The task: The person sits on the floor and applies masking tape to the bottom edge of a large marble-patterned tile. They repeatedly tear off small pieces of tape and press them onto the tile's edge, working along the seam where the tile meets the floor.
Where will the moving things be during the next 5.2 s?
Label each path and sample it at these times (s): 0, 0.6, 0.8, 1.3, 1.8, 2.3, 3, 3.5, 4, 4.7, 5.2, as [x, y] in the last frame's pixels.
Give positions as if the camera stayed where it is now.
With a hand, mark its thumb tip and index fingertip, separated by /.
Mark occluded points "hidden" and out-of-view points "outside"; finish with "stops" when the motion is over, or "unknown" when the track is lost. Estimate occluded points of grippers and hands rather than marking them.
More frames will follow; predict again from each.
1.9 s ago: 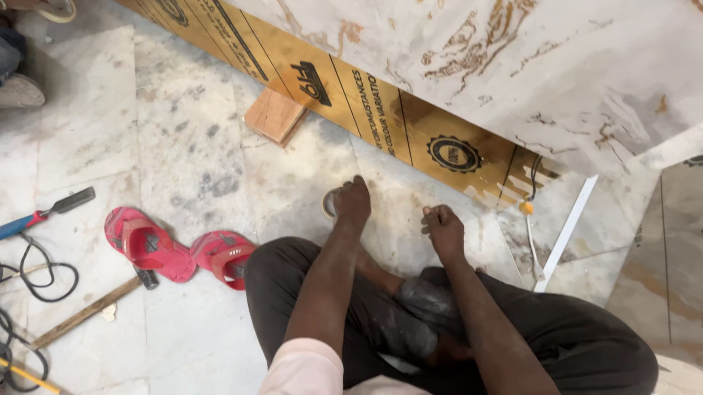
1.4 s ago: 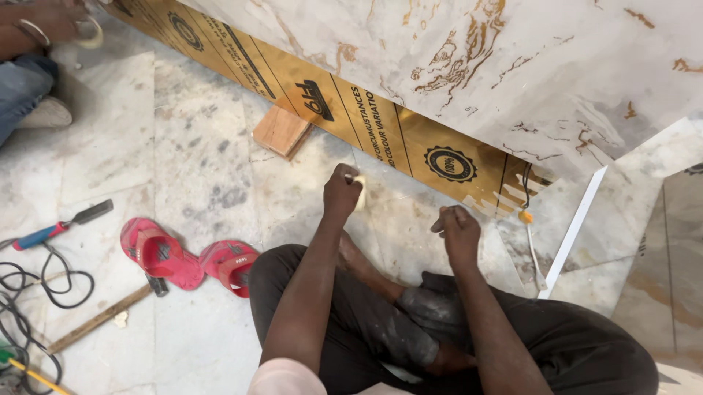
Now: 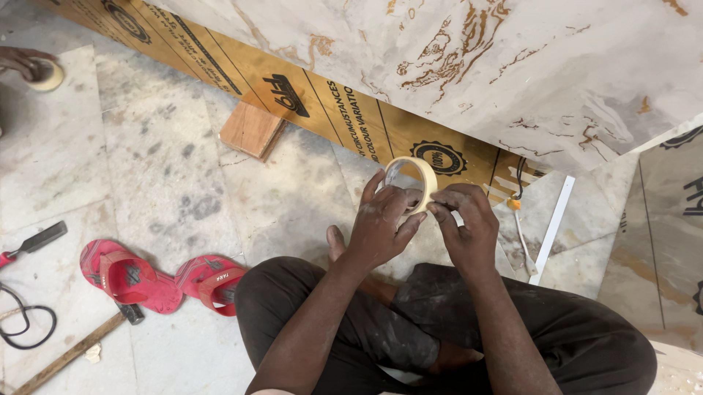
roll of cream masking tape: [410, 185] [416, 179] [413, 180] [409, 179] [407, 180] [409, 182] [410, 186] [400, 193] [393, 194] [387, 195] [387, 201]
left hand: [420, 214]/[416, 201] [422, 214]/[425, 196] [420, 213]/[423, 195] [420, 210]/[419, 194] [420, 211]/[419, 192] [415, 215]/[417, 198] [412, 214]/[415, 189] [416, 206]/[407, 193] [395, 199]/[401, 184] [384, 192]/[392, 189] [387, 194]/[394, 196]
right hand: [431, 205]/[438, 194] [436, 203]/[444, 195] [435, 202]/[438, 196] [434, 201]/[439, 195] [438, 197]/[442, 193] [436, 197]/[441, 194] [420, 199]/[428, 181] [436, 194]/[436, 194] [429, 191]/[433, 193] [415, 197]/[423, 199] [421, 196]/[422, 201]

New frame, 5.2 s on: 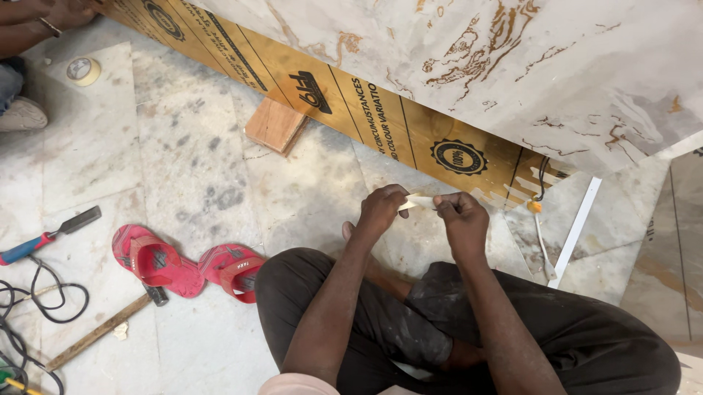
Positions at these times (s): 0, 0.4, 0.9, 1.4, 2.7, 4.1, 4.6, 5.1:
roll of cream masking tape: [402, 203] [407, 193] [387, 198] [368, 203] stops
short strip of masking tape: [423, 202] [426, 197] [449, 210] [455, 199] [454, 200] hidden hidden hidden
left hand: [403, 197]/[409, 199] [405, 190]/[410, 185] [391, 202]/[378, 183] [449, 205]/[447, 196] [451, 192]/[454, 194] [458, 205]/[456, 184] [461, 201]/[461, 191] [464, 203]/[460, 190]
right hand: [436, 198]/[438, 204] [445, 196]/[446, 200] [448, 209]/[450, 201] [461, 198]/[462, 194] [457, 193]/[460, 194] [456, 195]/[461, 197] [456, 195]/[460, 195] [483, 190]/[480, 181]

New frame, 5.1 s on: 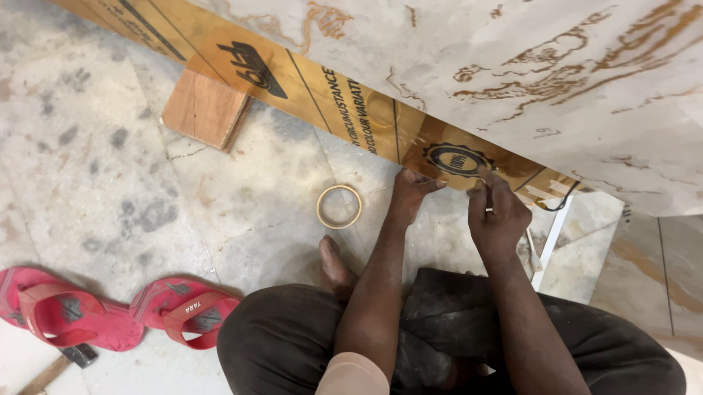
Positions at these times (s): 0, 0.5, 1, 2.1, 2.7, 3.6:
roll of cream masking tape: [339, 206] [339, 206] [339, 206] [339, 206] [330, 191] [412, 207]
left hand: [444, 183]/[438, 166] [443, 177]/[430, 155] [436, 180]/[430, 165] [423, 167]/[420, 157] [334, 204]/[331, 181] [405, 212]/[396, 198]
right hand: [481, 185]/[478, 174] [432, 198]/[428, 203] [437, 182]/[433, 189] [442, 187]/[433, 192] [420, 188]/[412, 191] [421, 201]/[422, 189]

